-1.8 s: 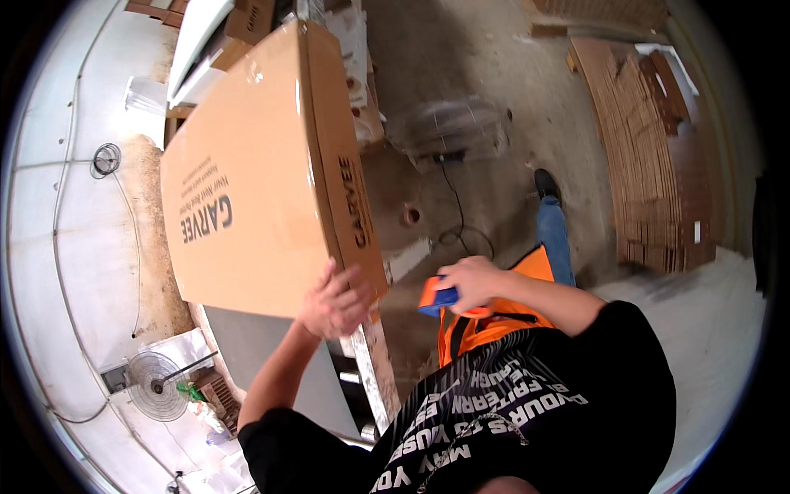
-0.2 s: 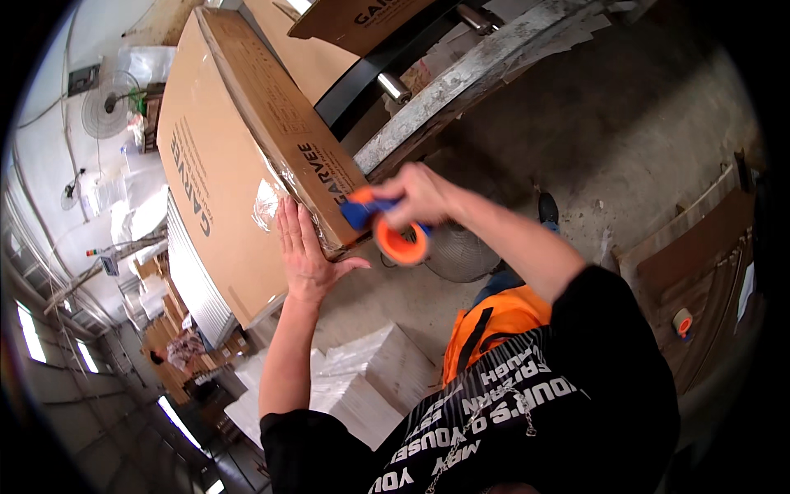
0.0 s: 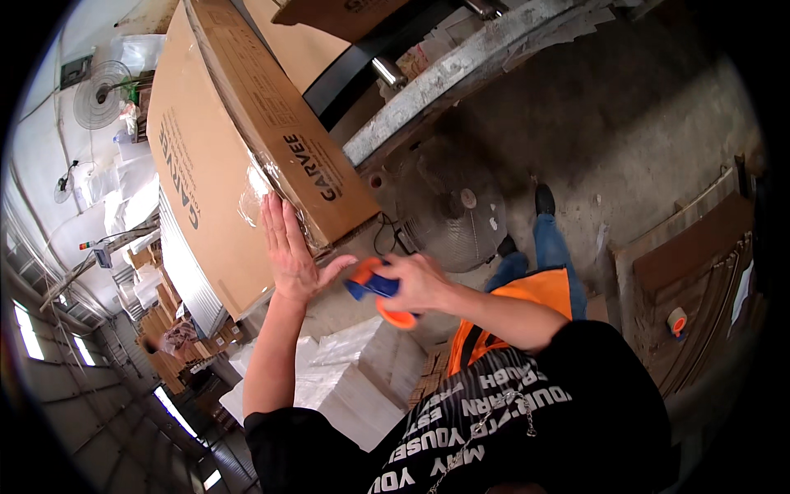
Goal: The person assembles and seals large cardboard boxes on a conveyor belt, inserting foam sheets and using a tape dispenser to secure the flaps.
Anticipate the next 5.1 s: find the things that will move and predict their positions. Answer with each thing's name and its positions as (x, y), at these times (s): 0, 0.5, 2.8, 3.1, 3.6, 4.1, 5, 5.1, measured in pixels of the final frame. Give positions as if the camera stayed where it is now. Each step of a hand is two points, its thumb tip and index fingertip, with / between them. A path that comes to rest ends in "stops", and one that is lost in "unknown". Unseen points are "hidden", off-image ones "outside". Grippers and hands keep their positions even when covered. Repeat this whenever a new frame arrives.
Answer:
sealed GARVEE cardboard box: (237, 158) (233, 169) hidden hidden hidden hidden (168, 185) (168, 185)
orange and blue tape dispenser: (383, 291) (452, 282) (726, 118) (731, 208) (713, 214) (732, 155) hidden hidden
left hand: (356, 257)/(286, 199) (344, 223)/(292, 183) unknown
right hand: (379, 299)/(371, 267) (459, 287)/(449, 267) (718, 123)/(718, 127) (721, 210)/(722, 215) (702, 214)/(700, 219) (722, 159)/(724, 158) unknown

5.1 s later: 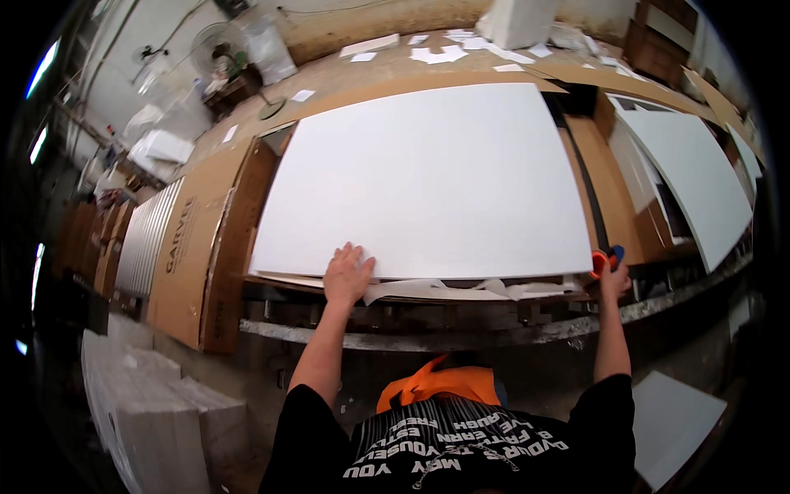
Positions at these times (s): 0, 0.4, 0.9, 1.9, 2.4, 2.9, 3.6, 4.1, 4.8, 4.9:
large white foam sheet: (420, 185) (407, 197) (409, 190) (410, 204) (402, 208) (407, 199) (399, 206) (316, 286) stops
GARVEE cardboard box with loose flaps: (420, 212) (420, 212) (420, 212) (420, 212) (420, 212) (420, 212) (398, 214) (386, 217) (365, 222) (367, 212)
left hand: (367, 264)/(355, 250) (275, 260)/(245, 256) (256, 247)/(250, 265) (261, 262)/(248, 262) (288, 279)/(275, 255) (376, 301)/(358, 264) (405, 310)/(390, 283) (412, 299)/(396, 268) (412, 332)/(407, 317) (381, 370)/(371, 345)
right hand: (608, 260)/(620, 260) (560, 247)/(577, 227) (558, 244)/(586, 231) (541, 244)/(560, 220) (515, 298)/(544, 259) (490, 285)/(521, 252) (542, 82)/(549, 88) unknown

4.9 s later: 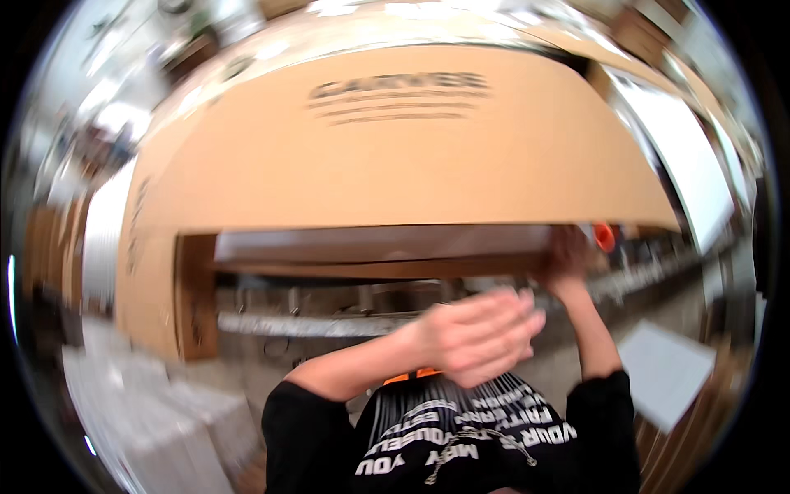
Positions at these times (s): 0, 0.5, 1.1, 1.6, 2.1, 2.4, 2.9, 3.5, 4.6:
GARVEE cardboard box with loose flaps: (401, 161) (456, 183) (455, 189) (434, 190) (410, 197) (420, 199) (417, 201) (416, 196) (369, 195)
left hand: (519, 335)/(523, 308) (431, 273)/(458, 227) (459, 299)/(478, 272) (423, 285)/(424, 242) (433, 286)/(403, 259) (419, 287)/(387, 257) (414, 280)/(388, 250) (463, 285)/(449, 254) (439, 283)/(431, 267)
right hand: (540, 269)/(564, 225) (532, 281)/(551, 256) (525, 287)/(540, 263) (520, 299)/(524, 284) (510, 279)/(506, 258) (501, 280)/(497, 260) (469, 294)/(481, 243) (510, 278)/(521, 259) (501, 216)/(498, 193)

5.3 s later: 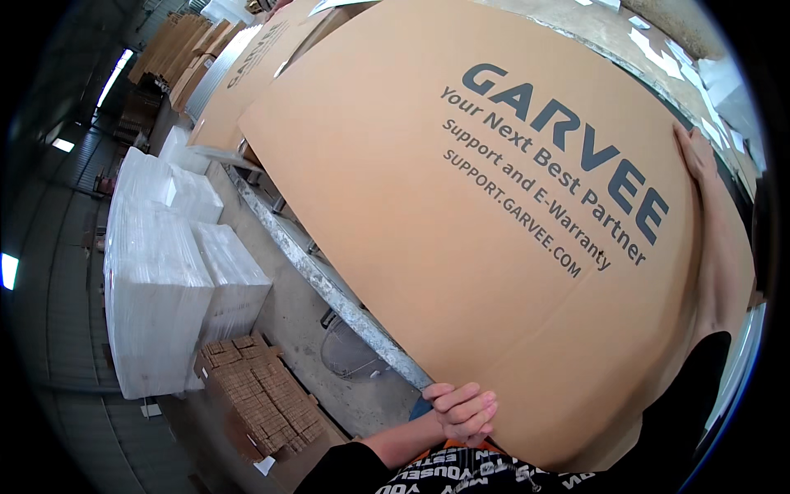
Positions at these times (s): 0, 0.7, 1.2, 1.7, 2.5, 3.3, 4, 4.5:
orange and blue tape dispenser: (610, 473) (610, 473) (610, 473) outside (475, 436) (383, 387) (303, 358) (279, 346)
GARVEE cardboard box with loose flaps: (494, 228) (545, 256) (558, 255) (556, 247) (526, 223) (505, 186) (476, 178) (470, 157)
left hand: (486, 424)/(493, 408) (470, 396)/(476, 372) (464, 377)/(535, 364) (471, 375)/(542, 370) (494, 378)/(545, 376) (361, 236)/(387, 224) (378, 265)/(387, 255) (332, 208)/(341, 186)
right hand: (684, 129)/(696, 141) (515, 446)/(542, 437) (611, 468)/(607, 466) (577, 485)/(595, 485) (480, 428)/(495, 423) (423, 362)/(472, 340) (377, 320)/(390, 325) (323, 356)/(346, 357)

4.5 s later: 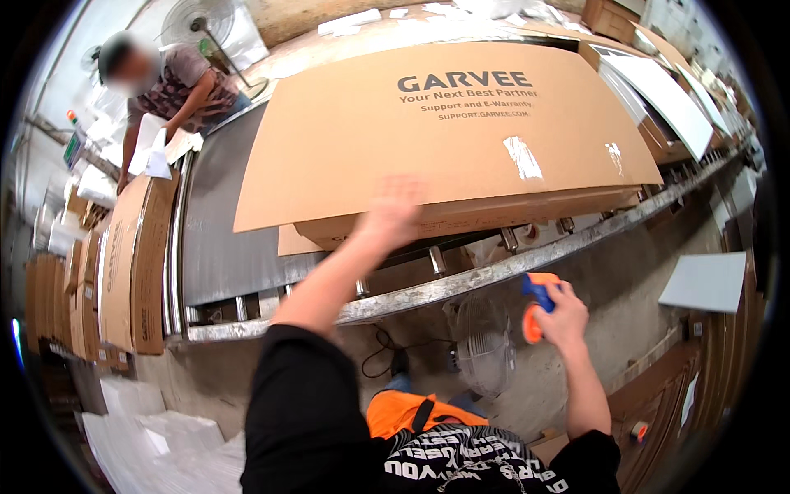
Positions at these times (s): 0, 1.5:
orange and blue tape dispenser: (537, 305) (404, 333)
left hand: (421, 225)/(430, 186) (374, 297)/(391, 299)
right hand: (537, 305)/(545, 283) (431, 354)/(400, 338)

